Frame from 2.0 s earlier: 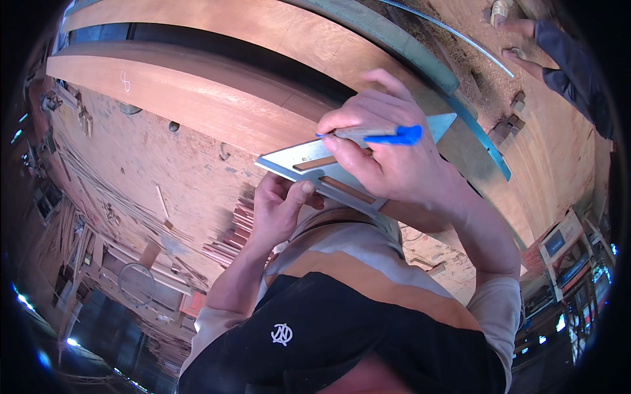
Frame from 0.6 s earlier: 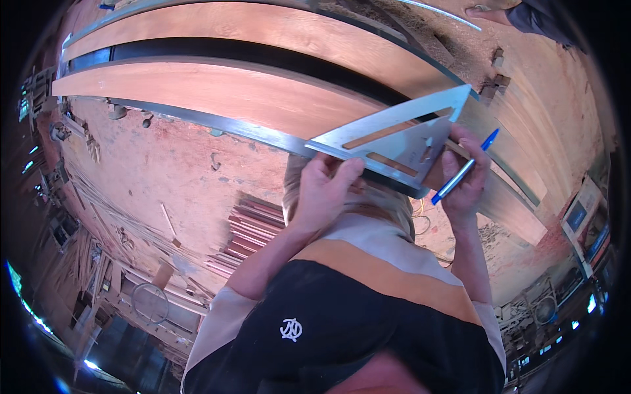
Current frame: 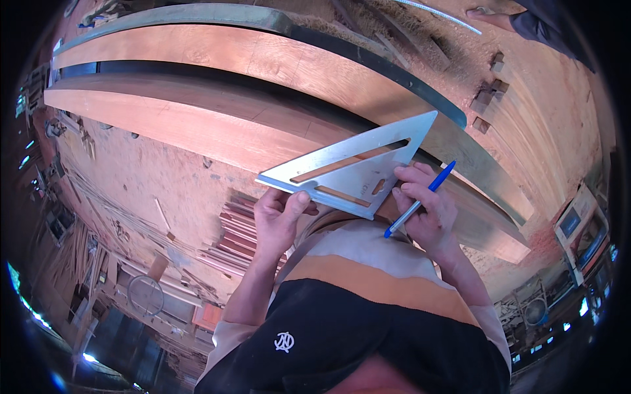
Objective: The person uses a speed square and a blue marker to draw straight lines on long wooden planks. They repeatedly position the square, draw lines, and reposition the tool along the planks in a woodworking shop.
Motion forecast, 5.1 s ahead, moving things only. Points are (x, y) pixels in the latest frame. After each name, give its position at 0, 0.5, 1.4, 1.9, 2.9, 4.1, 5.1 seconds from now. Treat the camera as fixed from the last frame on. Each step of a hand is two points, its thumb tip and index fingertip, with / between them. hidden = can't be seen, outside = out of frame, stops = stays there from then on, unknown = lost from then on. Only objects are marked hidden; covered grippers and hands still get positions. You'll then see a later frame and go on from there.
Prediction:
metal speed square: (357, 169) (343, 165) (320, 175) (321, 167) (465, 209) (493, 235) (500, 238)
blue and silver marker pen: (421, 199) (411, 194) (324, 132) (332, 108) (495, 292) (519, 253) (523, 254)
left hand: (303, 192)/(304, 180) (288, 190)/(290, 179) (295, 188)/(296, 179) (297, 181)/(297, 173) (438, 222)/(426, 216) (471, 257)/(471, 253) (475, 258)/(472, 247)
right hand: (395, 191)/(405, 185) (385, 191)/(391, 180) (290, 150)/(292, 141) (312, 135)/(315, 133) (494, 279)/(496, 275) (510, 239)/(516, 243) (513, 241)/(520, 245)

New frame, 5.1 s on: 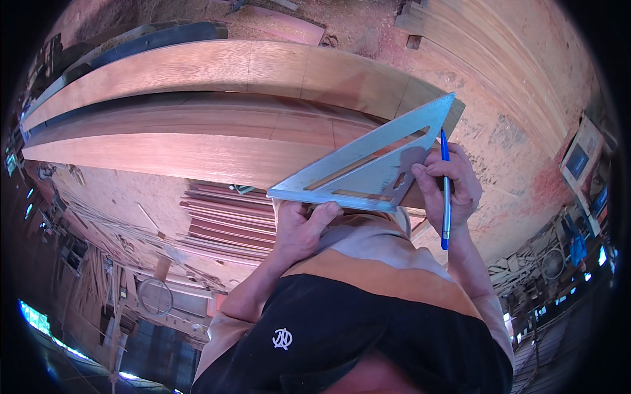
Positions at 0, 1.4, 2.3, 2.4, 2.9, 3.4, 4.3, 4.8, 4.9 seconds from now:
metal speed square: (380, 164) (339, 174) (356, 165) (336, 175) (214, 170) (220, 135) (225, 130) stops
blue and silver marker pen: (446, 190) (406, 156) (438, 107) (480, 131) (382, 218) (332, 210) (337, 211) (318, 190) (333, 202)
left hand: (335, 205)/(334, 188) (337, 199)/(338, 183) (332, 195)/(334, 186) (299, 204)/(297, 191) (250, 213)/(254, 204) (261, 195)/(269, 185) (273, 195)/(278, 189) stops
right hand: (412, 165)/(429, 171) (356, 165)/(355, 154) (387, 124)/(383, 122) (422, 121)/(417, 117) (354, 207)/(349, 205) (316, 206)/(305, 199) (317, 207)/(310, 199) (297, 176)/(290, 165) (301, 182)/(293, 173)

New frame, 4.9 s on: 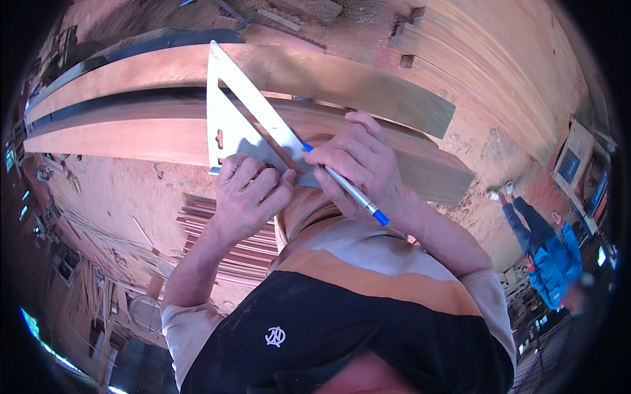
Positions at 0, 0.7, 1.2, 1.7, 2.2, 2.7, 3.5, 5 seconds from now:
metal speed square: (242, 120) (237, 106) (269, 122) (361, 145) (379, 147) (379, 145) (380, 147) (388, 147)
blue and silver marker pen: (346, 184) (292, 164) (401, 233) (426, 230) (441, 226) (444, 224) (445, 225) (471, 210)
left hand: (285, 184)/(288, 180) (276, 167)/(277, 164) (296, 168)/(304, 162) (377, 201)/(392, 195) (395, 209)/(414, 199) (399, 208)/(418, 199) (397, 208)/(413, 201) (398, 192)/(411, 192)
right hand: (316, 168)/(310, 156) (294, 167)/(299, 162) (389, 223)/(394, 220) (411, 220)/(419, 214) (427, 217)/(434, 212) (428, 215)/(438, 212) (429, 217)/(439, 212) (448, 205)/(451, 204)

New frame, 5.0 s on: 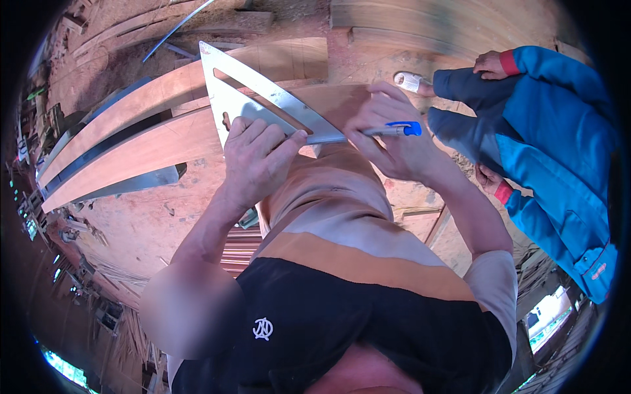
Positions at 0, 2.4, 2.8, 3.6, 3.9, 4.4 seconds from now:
metal speed square: (251, 103) (69, 248) (58, 244) (44, 184) hidden hidden
blue and silver marker pen: (389, 130) hidden (42, 290) hidden hidden hidden
left hand: (293, 143)/(301, 137) (75, 244)/(72, 244) (64, 240)/(61, 241) (51, 187)/(51, 187) (37, 189)/(36, 187) (60, 198)/(48, 189)

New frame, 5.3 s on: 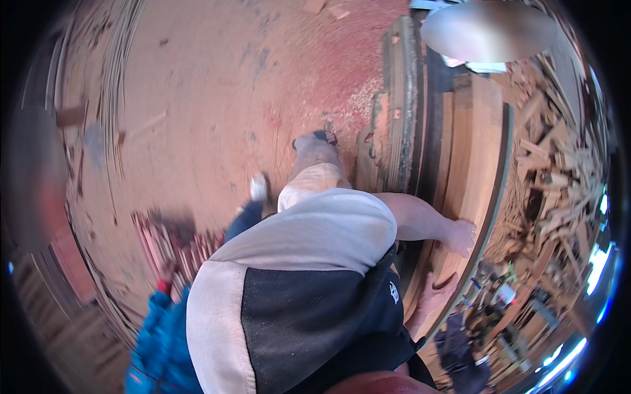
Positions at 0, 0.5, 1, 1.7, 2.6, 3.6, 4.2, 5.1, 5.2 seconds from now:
long wooden plank with a chalk mark: (444, 266) (460, 252) (444, 252) (422, 278) (419, 268) (439, 237) (452, 178) stops
left hand: (445, 247)/(458, 251) (471, 239)/(479, 241) (446, 243)/(461, 246) (432, 231)/(463, 239) (434, 237)/(462, 243) (367, 222)/(374, 205) (337, 173)/(349, 154) unknown
right hand: (433, 275)/(459, 274) (436, 271)/(466, 267) (431, 275)/(459, 269) (421, 317)/(430, 328) (422, 321)/(421, 325) (429, 258)/(459, 257) (359, 196)/(374, 176) (360, 160)/(362, 155) (364, 156)/(366, 151)

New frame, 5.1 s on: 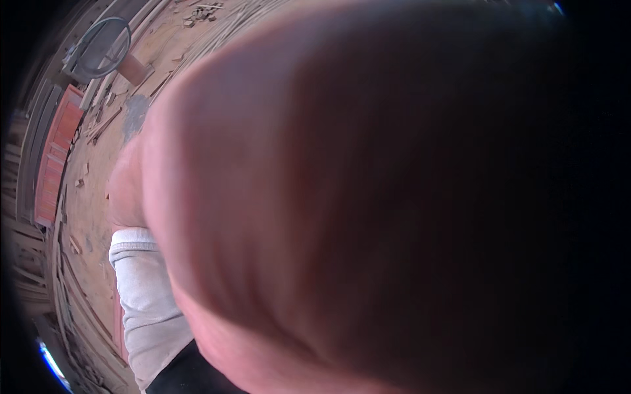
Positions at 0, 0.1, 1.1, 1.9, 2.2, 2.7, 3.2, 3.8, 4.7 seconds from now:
long wooden plank with a chalk mark: (421, 316) (421, 316) (421, 316) (421, 316) outside outside outside outside outside
left hand: outside outside (275, 235)/(269, 232) (296, 389)/(332, 389) (355, 393)/outside (367, 393)/outside outside outside outside
right hand: (366, 299)/(368, 293) (370, 296)/(371, 291) outside outside outside outside outside outside outside

